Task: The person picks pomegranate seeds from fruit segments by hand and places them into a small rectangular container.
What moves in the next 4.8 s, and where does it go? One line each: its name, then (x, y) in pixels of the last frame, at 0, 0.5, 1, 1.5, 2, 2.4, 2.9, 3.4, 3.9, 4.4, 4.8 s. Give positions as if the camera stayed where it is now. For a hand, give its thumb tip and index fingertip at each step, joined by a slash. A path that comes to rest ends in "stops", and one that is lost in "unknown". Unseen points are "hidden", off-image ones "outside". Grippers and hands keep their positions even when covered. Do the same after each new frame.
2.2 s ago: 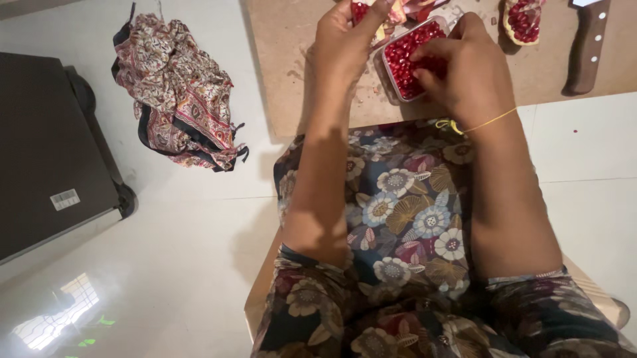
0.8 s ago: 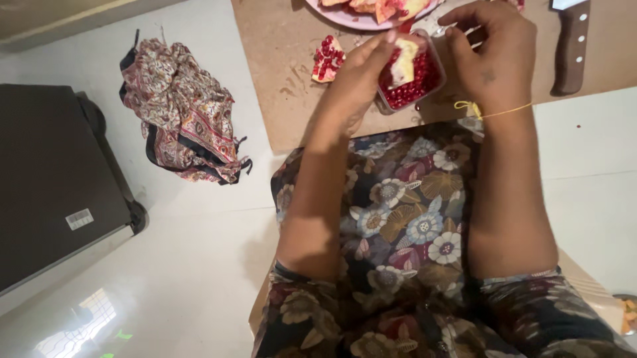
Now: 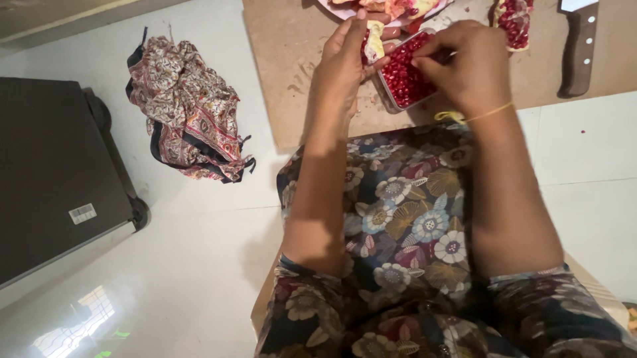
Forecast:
small pomegranate piece with pale rind: (372, 42) (389, 43) (409, 40) (410, 50) (409, 60) (407, 62) (404, 66) (403, 69) (401, 54) (405, 48) (407, 44)
left hand: (360, 17)/(375, 13) (372, 23)/(391, 14) (405, 54)/(404, 26) (397, 62)/(401, 41) (398, 66)/(404, 46) (394, 67)/(401, 47) (393, 67)/(399, 55) (395, 69)/(401, 59) (392, 62)/(397, 49) (394, 51)/(398, 35) (396, 50)/(397, 36)
right hand: (422, 61)/(423, 49) (426, 42)/(427, 25) (425, 49)/(419, 26) (419, 52)/(415, 41) (421, 48)/(419, 44) (426, 47)/(422, 44) (427, 54)/(419, 54) (414, 70)/(413, 60) (424, 48)/(417, 52) (407, 69)/(418, 58) (414, 60)/(414, 52)

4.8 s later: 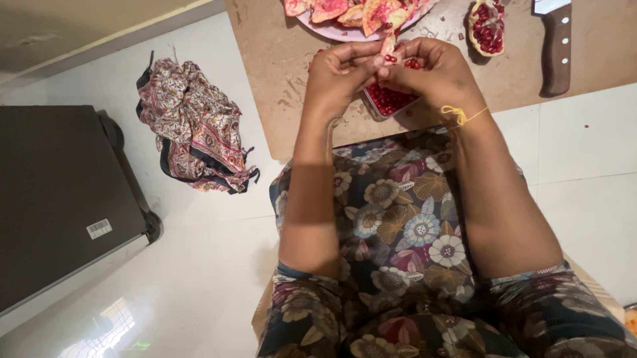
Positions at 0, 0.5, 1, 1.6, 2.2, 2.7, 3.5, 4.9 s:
small pomegranate piece with pale rind: (387, 54) (384, 56) (382, 58) (385, 54) (386, 59) (384, 63) (376, 41) (393, 52)
left hand: (378, 60)/(378, 47) (372, 58)/(375, 47) (377, 73)/(379, 55) (380, 71)/(382, 41) (377, 66)/(383, 48) (373, 63)/(381, 47) (358, 48)/(366, 31) (387, 65)/(393, 32)
right hand: (394, 68)/(395, 60) (393, 69)/(393, 59) (395, 65)/(395, 64) (393, 63)/(395, 55) (397, 63)/(396, 58) (395, 66)/(399, 57) (417, 69)/(398, 52) (411, 46)/(410, 44)

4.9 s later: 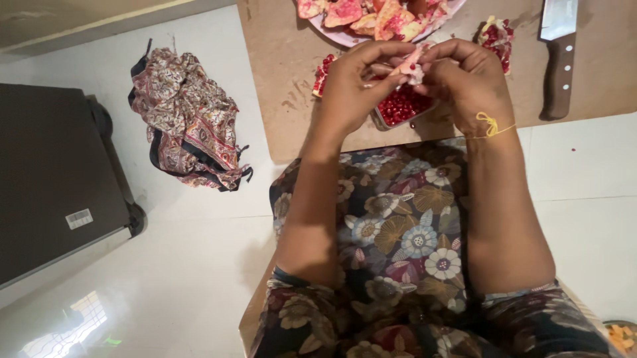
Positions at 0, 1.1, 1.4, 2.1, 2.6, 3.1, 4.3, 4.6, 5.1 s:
small pomegranate piece with pale rind: (410, 66) (408, 76) (406, 70) (402, 65) (398, 78) (396, 91) hidden hidden hidden
left hand: (403, 78)/(413, 47) (404, 82)/(411, 51) (397, 78)/(412, 55) (398, 67)/(402, 46) (393, 74)/(398, 58) (396, 83)/(405, 69) (371, 77)/(377, 53) (382, 89)/(391, 75) (384, 72)/(390, 58)
right hand: (428, 62)/(426, 59) (424, 69)/(420, 68) (440, 53)/(432, 62) (406, 72)/(413, 57) (416, 74)/(412, 69) (408, 82)/(414, 78) (422, 99)/(421, 84) (420, 101)/(423, 87) (431, 90)/(432, 79)

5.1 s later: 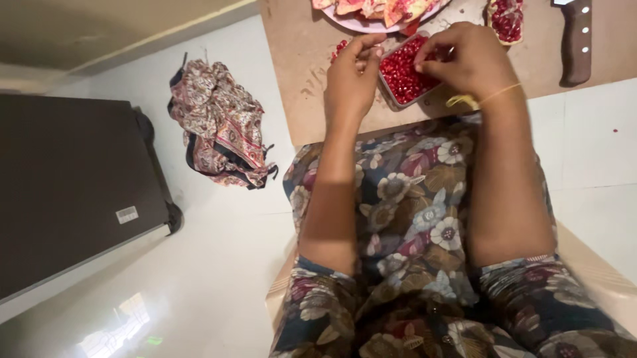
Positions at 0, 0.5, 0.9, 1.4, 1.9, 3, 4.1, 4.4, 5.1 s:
large seed-filled pomegranate segment: (506, 18) (506, 18) (497, 17) (488, 17) (484, 27) (384, 65) (411, 66) (410, 65) (414, 56)
left hand: (377, 52)/(383, 39) (398, 62)/(394, 42) (403, 71)/(407, 57) (359, 42)/(363, 32) (430, 113)/(433, 110) (381, 43)/(393, 37) (402, 75)/(403, 43) (398, 74)/(406, 42) (405, 69)/(407, 34)
right hand: (427, 68)/(428, 57) (423, 52)/(423, 51) (433, 35)/(432, 31) (465, 56)/outside (483, 40)/(502, 14) (484, 43)/(484, 35) (421, 49)/(411, 47) (422, 48)/(411, 49) (433, 51)/(422, 48)

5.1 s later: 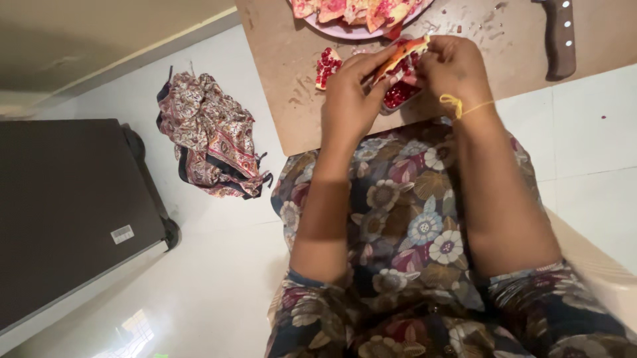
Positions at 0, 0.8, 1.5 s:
large seed-filled pomegranate segment: (402, 62) (401, 70) (385, 66)
left hand: (392, 80)/(391, 45) (382, 86)/(392, 62) (383, 76)/(383, 55)
right hand: (421, 56)/(409, 54) (426, 52)/(417, 55) (398, 69)/(402, 50)

